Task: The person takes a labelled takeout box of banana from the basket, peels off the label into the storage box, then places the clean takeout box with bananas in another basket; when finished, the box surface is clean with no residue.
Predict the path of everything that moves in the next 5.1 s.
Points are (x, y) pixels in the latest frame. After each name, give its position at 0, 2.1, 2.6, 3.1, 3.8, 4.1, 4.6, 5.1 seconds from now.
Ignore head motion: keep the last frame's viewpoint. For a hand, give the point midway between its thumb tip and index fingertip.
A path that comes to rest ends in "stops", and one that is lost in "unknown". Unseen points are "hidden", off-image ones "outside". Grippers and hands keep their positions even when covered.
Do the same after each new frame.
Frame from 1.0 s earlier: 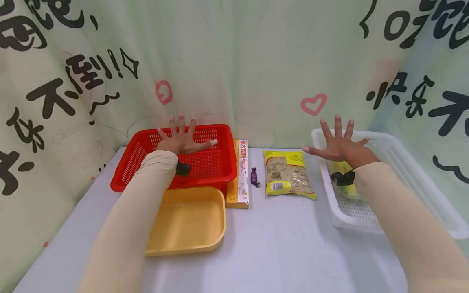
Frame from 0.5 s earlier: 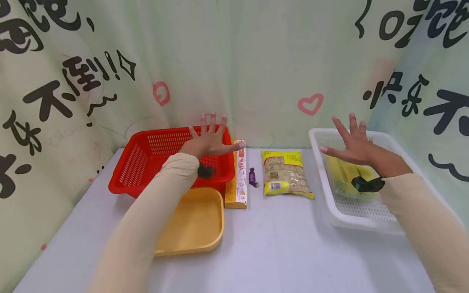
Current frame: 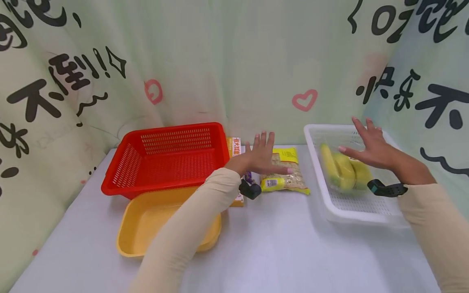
clear plastic box of bananas: (350, 168) hidden hidden hidden (355, 151) (350, 149) (336, 149) (322, 150)
white banana sticker label: hidden hidden hidden hidden (366, 135) (360, 134) (348, 134) (334, 135)
left hand: (286, 150) (333, 184) (333, 184) (332, 184) (330, 183) (324, 168) (297, 144) (285, 128)

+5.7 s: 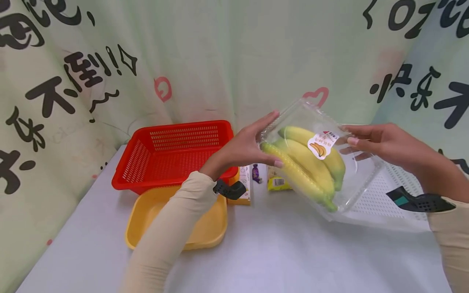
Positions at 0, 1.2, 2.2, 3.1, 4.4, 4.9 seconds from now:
clear plastic box of bananas: (317, 159) (289, 189) (281, 216) (282, 235) (276, 238) (278, 238)
white banana sticker label: (322, 143) (290, 175) (281, 200) (280, 219) (273, 223) (275, 223)
left hand: (286, 134) (258, 173) (252, 202) (251, 224) (246, 235) (248, 235)
right hand: (346, 137) (313, 163) (303, 186) (297, 197) (288, 201) (289, 201)

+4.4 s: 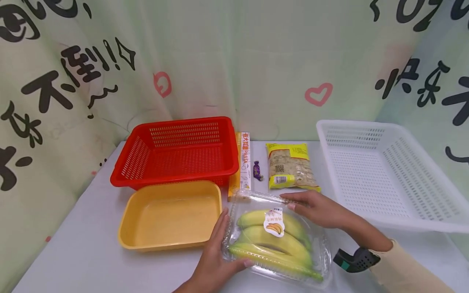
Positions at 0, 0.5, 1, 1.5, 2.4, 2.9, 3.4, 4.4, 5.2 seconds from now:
white banana sticker label: (274, 222) (276, 222) (278, 220) (279, 220) (279, 221) (280, 221) (280, 221) (282, 220) (285, 220)
right hand: (289, 200) (290, 199) (292, 190) (286, 200) (280, 208) (282, 209) (286, 208) (289, 207) (292, 202)

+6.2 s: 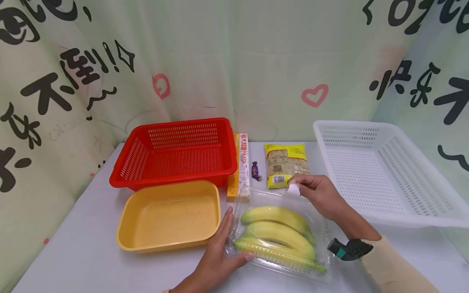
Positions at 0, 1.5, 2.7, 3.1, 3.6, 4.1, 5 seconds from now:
white banana sticker label: (293, 191) (272, 189) (218, 195) (213, 200) (197, 202) (187, 210) (183, 222)
left hand: (248, 229) (249, 229) (193, 210) (166, 207) (151, 212) (150, 218) (150, 218)
right hand: (294, 188) (280, 184) (227, 190) (219, 194) (206, 196) (197, 203) (192, 216)

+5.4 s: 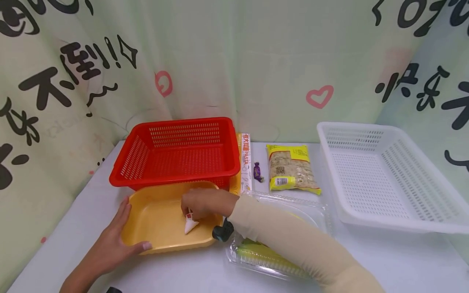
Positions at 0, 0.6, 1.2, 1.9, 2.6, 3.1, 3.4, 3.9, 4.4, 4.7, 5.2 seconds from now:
white banana sticker label: (191, 223) (191, 217) stops
right hand: (198, 218) (198, 209) (204, 209) (200, 204) (209, 195) (219, 194) (226, 195) (243, 196) (269, 202) (284, 203) (316, 211)

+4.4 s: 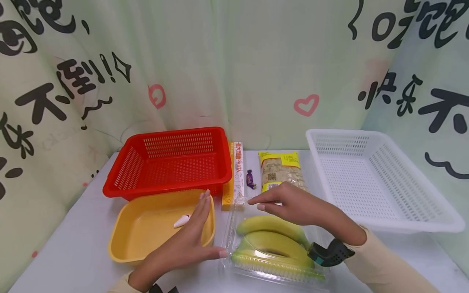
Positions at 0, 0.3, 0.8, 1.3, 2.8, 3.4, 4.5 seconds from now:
clear plastic box of bananas: (276, 243) (276, 243) (276, 243) (276, 243) (275, 226) (263, 212) (242, 173)
left hand: (227, 219) (234, 224) (239, 229) (243, 234) (245, 224) (233, 211) (212, 178)
right hand: (260, 205) (275, 206) (305, 213) (323, 223) (323, 228) (308, 212) (288, 174)

